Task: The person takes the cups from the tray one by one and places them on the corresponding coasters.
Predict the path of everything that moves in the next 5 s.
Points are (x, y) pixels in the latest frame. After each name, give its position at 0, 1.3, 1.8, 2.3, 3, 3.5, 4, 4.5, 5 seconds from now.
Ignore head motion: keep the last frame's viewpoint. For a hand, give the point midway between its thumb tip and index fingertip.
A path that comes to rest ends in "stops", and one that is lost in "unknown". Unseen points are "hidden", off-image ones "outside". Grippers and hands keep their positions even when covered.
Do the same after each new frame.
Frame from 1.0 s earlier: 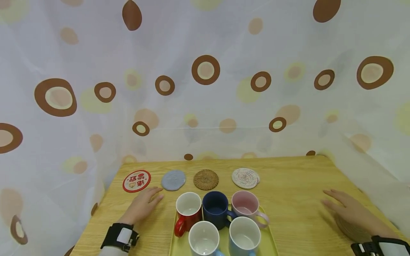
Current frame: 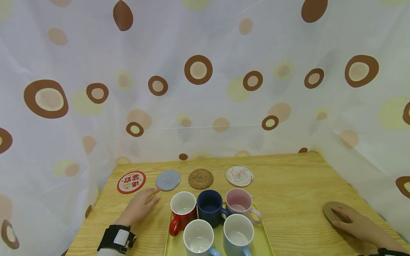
tan round coaster: (338, 215) (292, 191) (284, 184) (280, 178) (277, 174) stops
right hand: (331, 210) (287, 191) (279, 184) (274, 179) (271, 174) (268, 174) (249, 180) (246, 182) (248, 178)

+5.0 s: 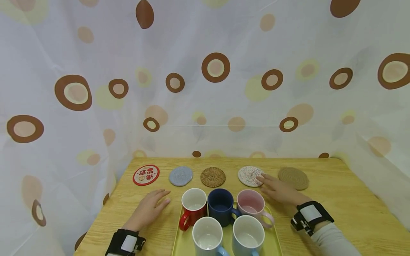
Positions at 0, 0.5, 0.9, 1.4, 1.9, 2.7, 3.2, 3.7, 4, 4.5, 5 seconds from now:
red mug with white inside: (194, 206) (194, 206) (194, 206) (194, 206) (195, 205) (195, 205) (194, 205) (195, 202) (185, 196) (158, 180) (149, 173)
left hand: (176, 193) (181, 198) (186, 208) (191, 215) (194, 217) (193, 214) (192, 214) (190, 212) (180, 205) (155, 189) (148, 179)
right hand: (261, 180) (273, 184) (279, 191) (278, 205) (272, 213) (276, 222) (278, 233) stops

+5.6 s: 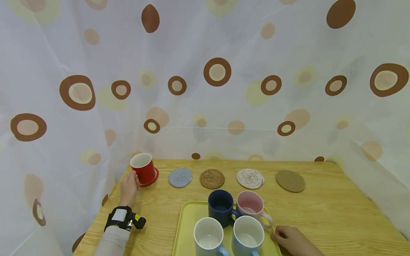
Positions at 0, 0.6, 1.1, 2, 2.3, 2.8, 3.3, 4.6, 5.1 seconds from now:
left hand: (144, 173) (141, 168) (142, 169) (145, 170) (145, 171) (145, 171) (140, 170) (168, 176) (190, 192)

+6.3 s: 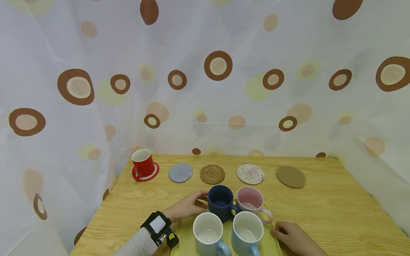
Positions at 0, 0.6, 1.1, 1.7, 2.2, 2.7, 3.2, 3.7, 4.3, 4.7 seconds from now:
dark blue mug: (220, 203) (221, 202) (221, 202) (216, 202) (215, 202) (215, 202) (215, 202) (215, 202) (210, 201) (210, 201)
left hand: (215, 199) (221, 200) (224, 197) (221, 197) (213, 195) (201, 204) (213, 199) (219, 198) (215, 198) (212, 196)

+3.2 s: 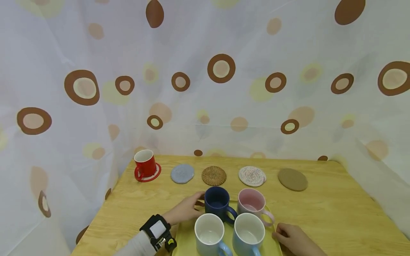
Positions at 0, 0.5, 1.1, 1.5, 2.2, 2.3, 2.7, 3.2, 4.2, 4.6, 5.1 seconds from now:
dark blue mug: (217, 203) (217, 203) (211, 202) (211, 202) (211, 202) (211, 201) (210, 202) (207, 202) (206, 203) stops
light blue mug with white inside: (209, 235) (209, 235) (209, 235) (209, 235) (209, 235) (209, 235) (208, 235) (201, 239) stops
left hand: (214, 200) (221, 199) (217, 199) (214, 197) (214, 197) (215, 197) (217, 197) (213, 198) (211, 197) (209, 197) (199, 193)

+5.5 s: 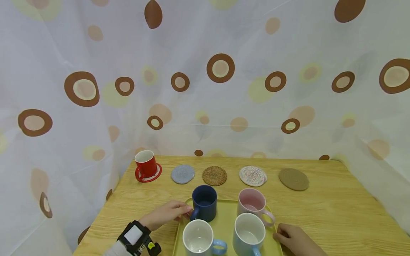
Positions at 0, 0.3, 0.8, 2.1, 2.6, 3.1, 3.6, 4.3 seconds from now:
dark blue mug: (204, 203) (205, 203) (203, 203) (181, 163) stops
left hand: (197, 207) (201, 211) (198, 210) (177, 168) (177, 166) (179, 167) (181, 168) (183, 169)

